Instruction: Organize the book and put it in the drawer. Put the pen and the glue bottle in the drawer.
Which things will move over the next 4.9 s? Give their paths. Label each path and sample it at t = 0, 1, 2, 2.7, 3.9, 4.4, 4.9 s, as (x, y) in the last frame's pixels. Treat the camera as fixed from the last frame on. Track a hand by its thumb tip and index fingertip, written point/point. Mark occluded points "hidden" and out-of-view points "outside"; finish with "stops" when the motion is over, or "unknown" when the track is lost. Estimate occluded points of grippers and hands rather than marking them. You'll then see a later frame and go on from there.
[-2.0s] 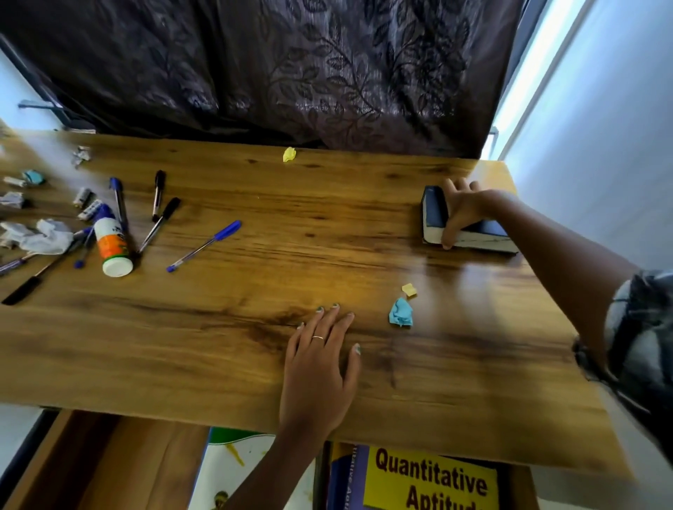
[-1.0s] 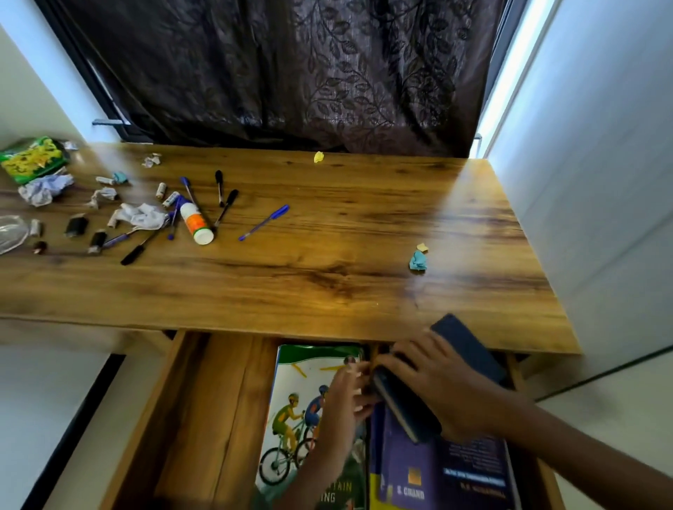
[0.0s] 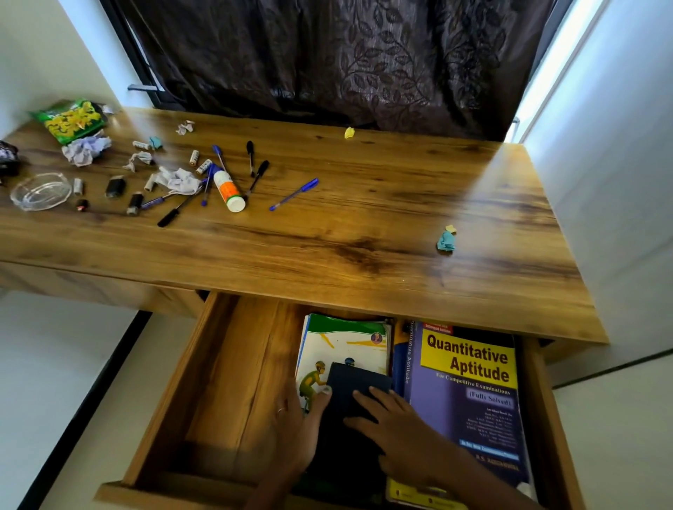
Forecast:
dark blue book: (350, 426) (350, 427) (327, 427) hidden hidden hidden hidden
crumpled white paper: (180, 181) (180, 181) (180, 181) (180, 181) (187, 180) (172, 158) (169, 160)
left hand: (325, 389)/(288, 376) (325, 406)/(291, 378) (211, 434)/(219, 391) (31, 331)/(66, 301) (181, 182)/(192, 159) (168, 171)/(165, 144) (171, 179)/(179, 159)
right hand: (372, 447)/(337, 407) (360, 474)/(329, 407) (203, 450)/(200, 396) (39, 329)/(44, 305) (184, 193)/(181, 176) (211, 191)/(215, 173) (219, 199)/(231, 177)

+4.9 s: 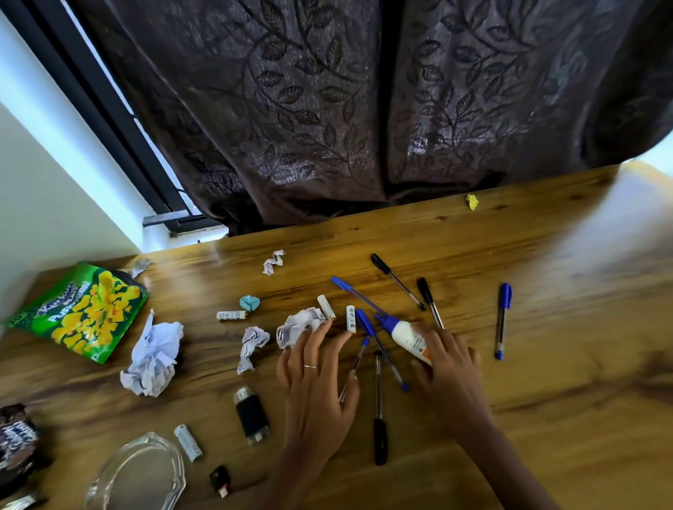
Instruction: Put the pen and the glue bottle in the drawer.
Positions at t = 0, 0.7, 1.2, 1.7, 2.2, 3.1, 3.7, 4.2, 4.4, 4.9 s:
white and orange glue bottle: (414, 342) (545, 329) (559, 346) stops
blue-capped pen: (502, 321) (502, 321) (504, 309) (455, 311) (322, 379) (327, 380) (327, 383) (296, 395) (286, 398) (295, 397)
blue-capped pen: (383, 350) (383, 350) (383, 350) (383, 350) (382, 351) (333, 373) (332, 374) (301, 388) (294, 391) (301, 389)
blue-capped pen: (360, 297) (360, 297) (360, 297) (360, 297) (360, 297) (364, 302) (354, 305) (302, 374) (294, 377) (302, 378)
blue-capped pen: (354, 370) (354, 370) (354, 370) (354, 370) (354, 370) (354, 370) (354, 370) (354, 370) (343, 391) (356, 347)
left hand: (353, 375)/(344, 335) (370, 393)/(367, 346) (384, 393)/(381, 350) (410, 370)/(394, 343) (328, 351)/(341, 333) (332, 354)/(350, 337) (336, 357)/(352, 340) (311, 360)/(321, 337) (301, 364)/(311, 338) (312, 373)/(314, 337)
right hand: (412, 368)/(416, 330) (534, 341)/(560, 317) (488, 330)/(493, 317) (458, 345)/(454, 311) (385, 372)/(376, 352) (385, 318)/(378, 301) (382, 336)/(371, 316) (353, 370)/(337, 357) (354, 427)/(331, 401) (368, 350)/(357, 343)

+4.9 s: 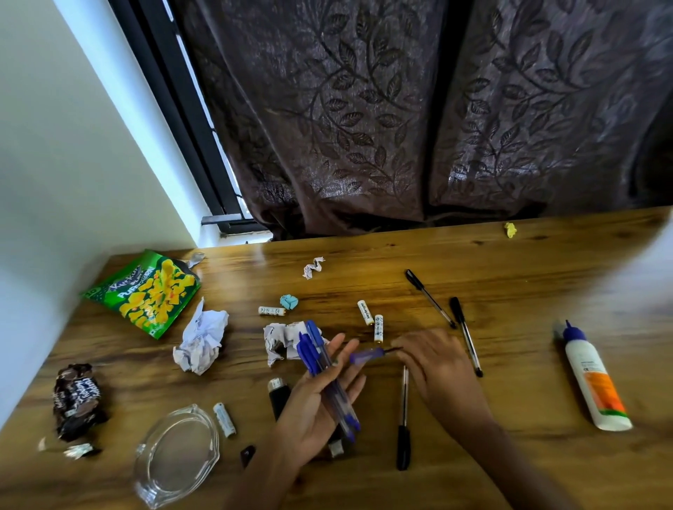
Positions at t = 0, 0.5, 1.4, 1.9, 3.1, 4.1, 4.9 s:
blue-capped pen: (326, 391) (349, 401) (369, 470) (329, 422) (366, 401) (363, 401) (357, 399)
blue-capped pen: (331, 385) (354, 396) (376, 468) (336, 419) (372, 398) (369, 398) (364, 395)
blue-capped pen: (333, 374) (358, 390) (382, 462) (339, 409) (375, 389) (372, 389) (367, 386)
blue-capped pen: (387, 351) (365, 389) (386, 460) (345, 408) (383, 387) (378, 387) (372, 387)
black-capped pen: (404, 416) (404, 416) (404, 416) (394, 426) (385, 384) (381, 385) (376, 383)
black-capped pen: (466, 336) (466, 336) (466, 336) (466, 336) (465, 334) (386, 379) (381, 376)
black-capped pen: (430, 299) (430, 299) (430, 299) (430, 299) (430, 299) (430, 299) (410, 326)
left hand: (345, 369)/(348, 337) (368, 374)/(384, 362) (409, 453)/(430, 450) (355, 389)/(370, 367) (392, 371)/(402, 355) (392, 374)/(401, 359) (386, 370)/(393, 353)
right hand: (400, 355)/(389, 347) (369, 368)/(358, 362) (373, 378)/(355, 381) (419, 424)/(402, 402) (466, 350)/(468, 333) (416, 360)/(407, 358) (433, 361)/(427, 354)

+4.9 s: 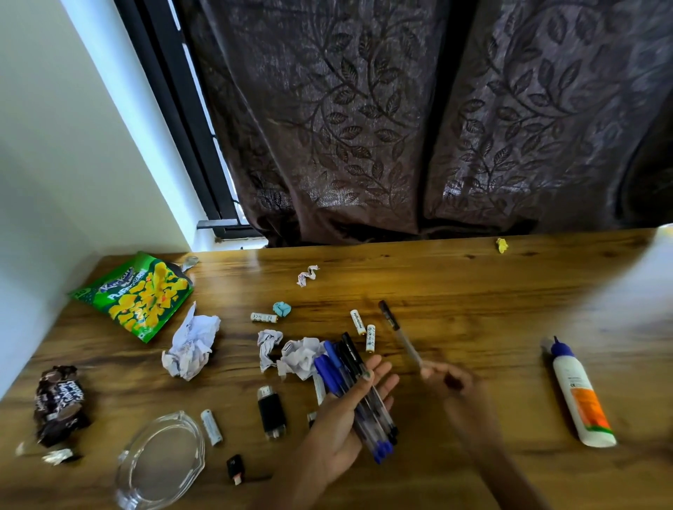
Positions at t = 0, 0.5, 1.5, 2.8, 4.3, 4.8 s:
blue-capped pen: (347, 408) (343, 469) outside outside hidden outside
blue-capped pen: (354, 405) (351, 458) outside outside hidden outside
blue-capped pen: (357, 395) (354, 446) outside outside hidden outside
blue-capped pen: (363, 395) (360, 445) outside outside hidden outside
black-capped pen: (367, 392) (364, 438) outside outside hidden outside
black-capped pen: (371, 386) (369, 436) outside outside hidden outside
black-capped pen: (402, 336) (375, 427) outside outside hidden outside
left hand: (377, 379)/(384, 363) (382, 424)/(384, 398) outside outside outside outside
right hand: (424, 372)/(418, 365) (387, 451)/(383, 454) outside outside outside outside

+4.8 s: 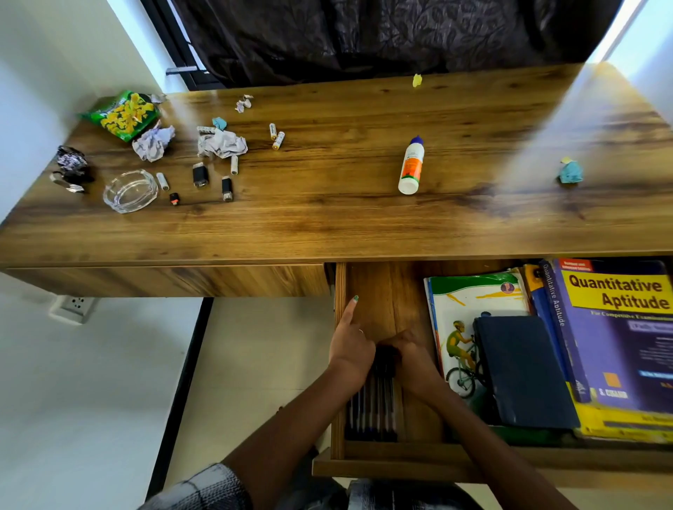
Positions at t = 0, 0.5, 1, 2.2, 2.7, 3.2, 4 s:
white and orange glue bottle: (411, 166) (411, 166) (411, 166) (410, 159) (413, 184) (435, 302) (426, 364)
black-capped pen: (379, 393) (379, 394) (380, 393) (379, 374) stops
black-capped pen: (385, 393) (385, 394) (387, 393) (385, 374) stops
black-capped pen: (391, 393) (391, 394) (393, 394) (392, 374) stops
left hand: (352, 357)/(345, 356) (359, 353)/(354, 340) (367, 349)/(365, 331) (373, 336)/(382, 318) (376, 341)/(383, 324) (367, 330)/(376, 309) (366, 328)/(372, 312)
right hand: (393, 359)/(378, 344) (389, 359)/(376, 344) (389, 361)/(375, 345) (385, 183)/(394, 154) (402, 216)/(403, 193) (424, 330)/(423, 308) (402, 382)/(407, 355)

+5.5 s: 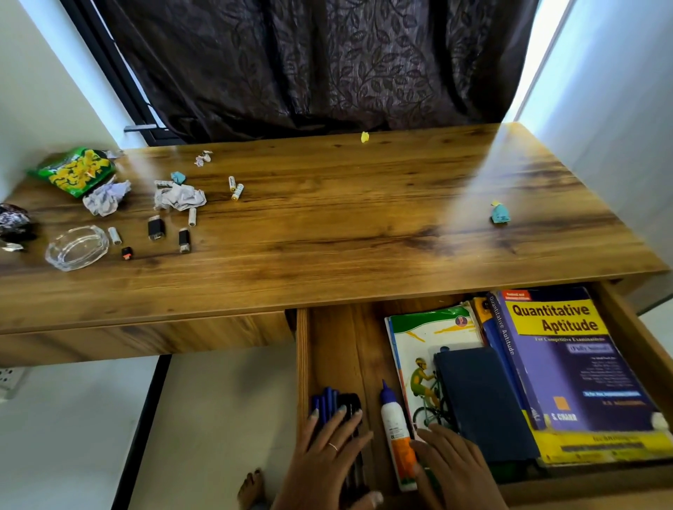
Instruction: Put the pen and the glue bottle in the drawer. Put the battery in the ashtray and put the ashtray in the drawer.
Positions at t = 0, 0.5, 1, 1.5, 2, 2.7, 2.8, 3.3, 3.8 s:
wooden drawer: (489, 400) (478, 376) (472, 329) (464, 313) (412, 316) stops
left hand: (374, 486)/(372, 445) (383, 475)/(376, 408) (375, 357)/(338, 300) (341, 322)/(346, 297) (337, 328)/(346, 293) (241, 347)/(231, 304) (214, 342)/(206, 305) (125, 348)/(122, 311) (123, 357)/(121, 317)
right hand: (412, 460)/(406, 453) (405, 415)/(402, 404) (365, 351)/(383, 289) (394, 320)/(384, 283) (393, 316)/(383, 283) (293, 339)/(291, 319) (269, 342)/(266, 317) (183, 340)/(189, 310) (183, 382)/(199, 360)

